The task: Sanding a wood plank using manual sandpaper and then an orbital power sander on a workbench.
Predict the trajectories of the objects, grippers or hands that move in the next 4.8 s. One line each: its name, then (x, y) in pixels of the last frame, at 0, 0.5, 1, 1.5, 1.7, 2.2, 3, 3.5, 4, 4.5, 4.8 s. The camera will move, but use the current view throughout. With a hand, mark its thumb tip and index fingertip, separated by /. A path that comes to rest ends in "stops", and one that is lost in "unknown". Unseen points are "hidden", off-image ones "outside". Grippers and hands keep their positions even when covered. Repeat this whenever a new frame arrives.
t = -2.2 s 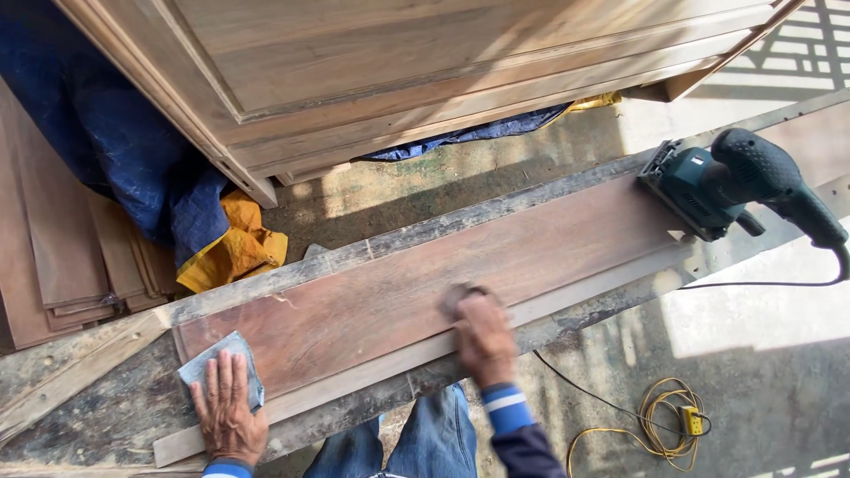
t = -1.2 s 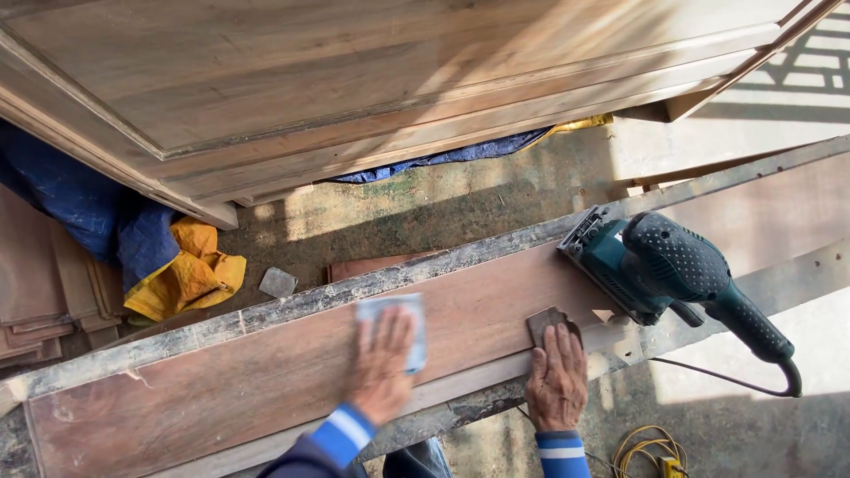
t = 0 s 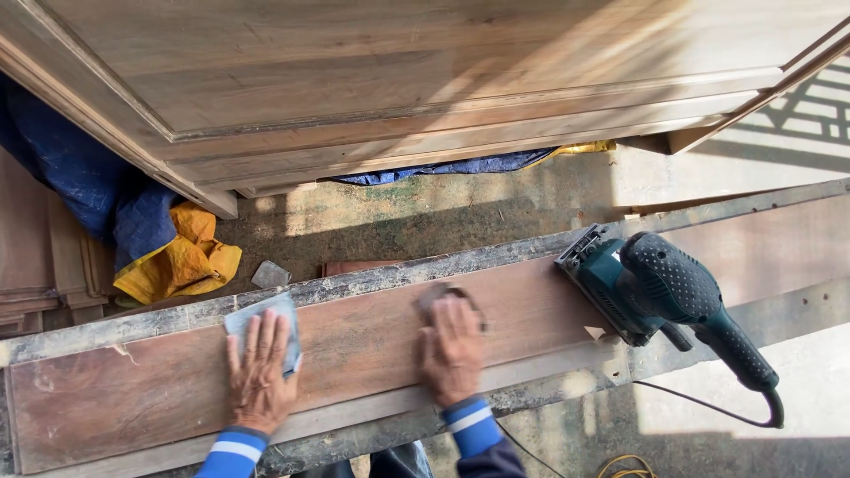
blue-gray folded sandpaper: (263, 332) (263, 331) (264, 334) (400, 377) (389, 371) (365, 369) (566, 317) (500, 308) (577, 322) (655, 308) (598, 314)
brown folded sandpaper: (449, 305) (391, 308) (370, 338) (408, 372) (424, 386) (407, 387) (605, 309) (538, 297) (630, 319) (727, 308) (662, 311)
teal orbital power sander: (653, 289) (653, 289) (653, 289) (653, 289) (653, 289) (666, 310) (569, 377) (530, 362) (602, 366) (655, 347) (613, 348)
left hand: (312, 359)/(292, 317) (298, 364)/(282, 317) (300, 369)/(281, 317) (390, 417)/(412, 378) (391, 394)/(404, 364) (371, 384)/(378, 355) (568, 356)/(586, 327) (520, 347)/(509, 294) (606, 361)/(595, 307) (673, 334)/(679, 290) (617, 347)/(618, 298)
right hand: (430, 331)/(445, 304) (398, 325)/(410, 297) (374, 366)/(379, 335) (416, 424)/(415, 402) (545, 402)/(557, 386) (689, 367)/(707, 356) (609, 421)/(611, 383) (568, 409)/(563, 372) (635, 407)/(630, 366) (686, 382)/(687, 349) (646, 386)/(651, 352)

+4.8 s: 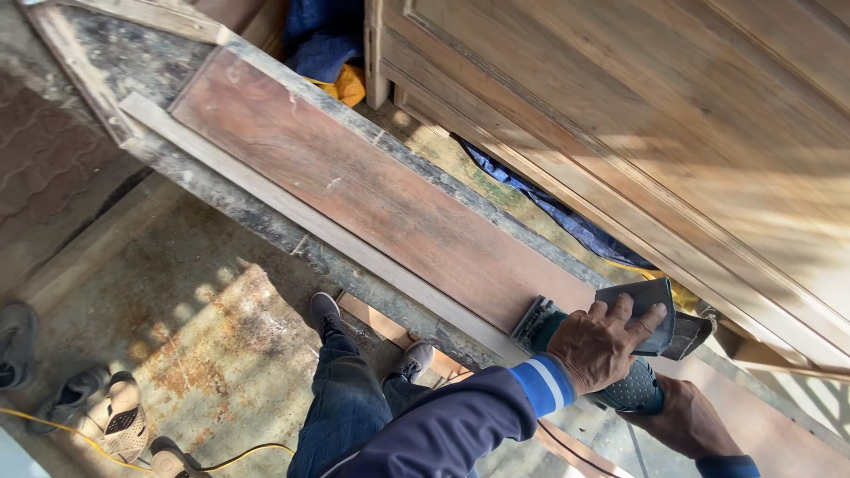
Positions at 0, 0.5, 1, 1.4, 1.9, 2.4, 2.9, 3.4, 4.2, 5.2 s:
blue-gray folded sandpaper: (636, 313) (536, 265) (449, 223) (374, 158) (335, 126) (422, 187) (485, 230) (422, 199) (223, 40) (248, 60)
brown folded sandpaper: (688, 335) (576, 277) (485, 228) (402, 166) (360, 137) (453, 199) (521, 243) (453, 209) (247, 31) (274, 52)
teal orbital power sander: (611, 372) (525, 332) (453, 297) (389, 242) (353, 216) (425, 267) (480, 302) (430, 279) (268, 150) (290, 168)
left hand: (632, 346)/(661, 308) (534, 308)/(552, 256) (449, 265)/(460, 210) (379, 201)/(382, 147) (341, 169)/(342, 113) (421, 230)/(433, 174) (482, 273)/(501, 219) (421, 244)/(433, 189) (236, 71)/(224, 21) (261, 94)/(252, 42)
right hand: (618, 413)/(637, 396) (542, 376)/(559, 352) (466, 336)/(483, 314) (391, 277)/(408, 257) (352, 247)/(370, 227) (421, 303)/(441, 284) (477, 340)/(498, 328) (429, 316)/(445, 296) (248, 169)/(267, 151) (268, 190)/(290, 173)

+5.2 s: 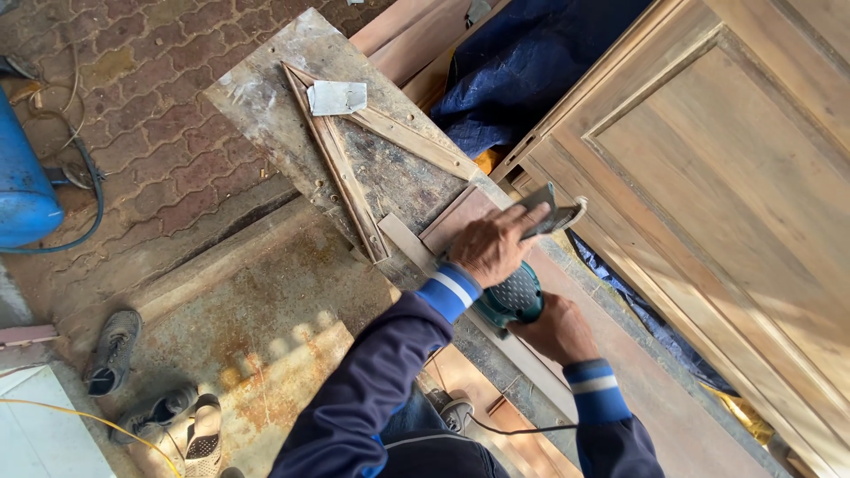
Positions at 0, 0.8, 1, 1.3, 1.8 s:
blue-gray folded sandpaper: (533, 212) (616, 289) (597, 270) (538, 213) (466, 150)
brown folded sandpaper: (566, 216) (660, 304) (639, 283) (573, 220) (493, 149)
teal orbital power sander: (506, 289) (577, 357) (558, 341) (508, 294) (444, 237)
left hand: (532, 243)/(546, 202) (612, 322)/(635, 282) (591, 301)/(615, 262) (532, 247)/(552, 205) (469, 178)/(476, 141)
right hand: (511, 327)/(525, 309) (575, 393)/(595, 386) (562, 379)/(578, 367) (517, 331)/(531, 317) (455, 273)/(468, 256)

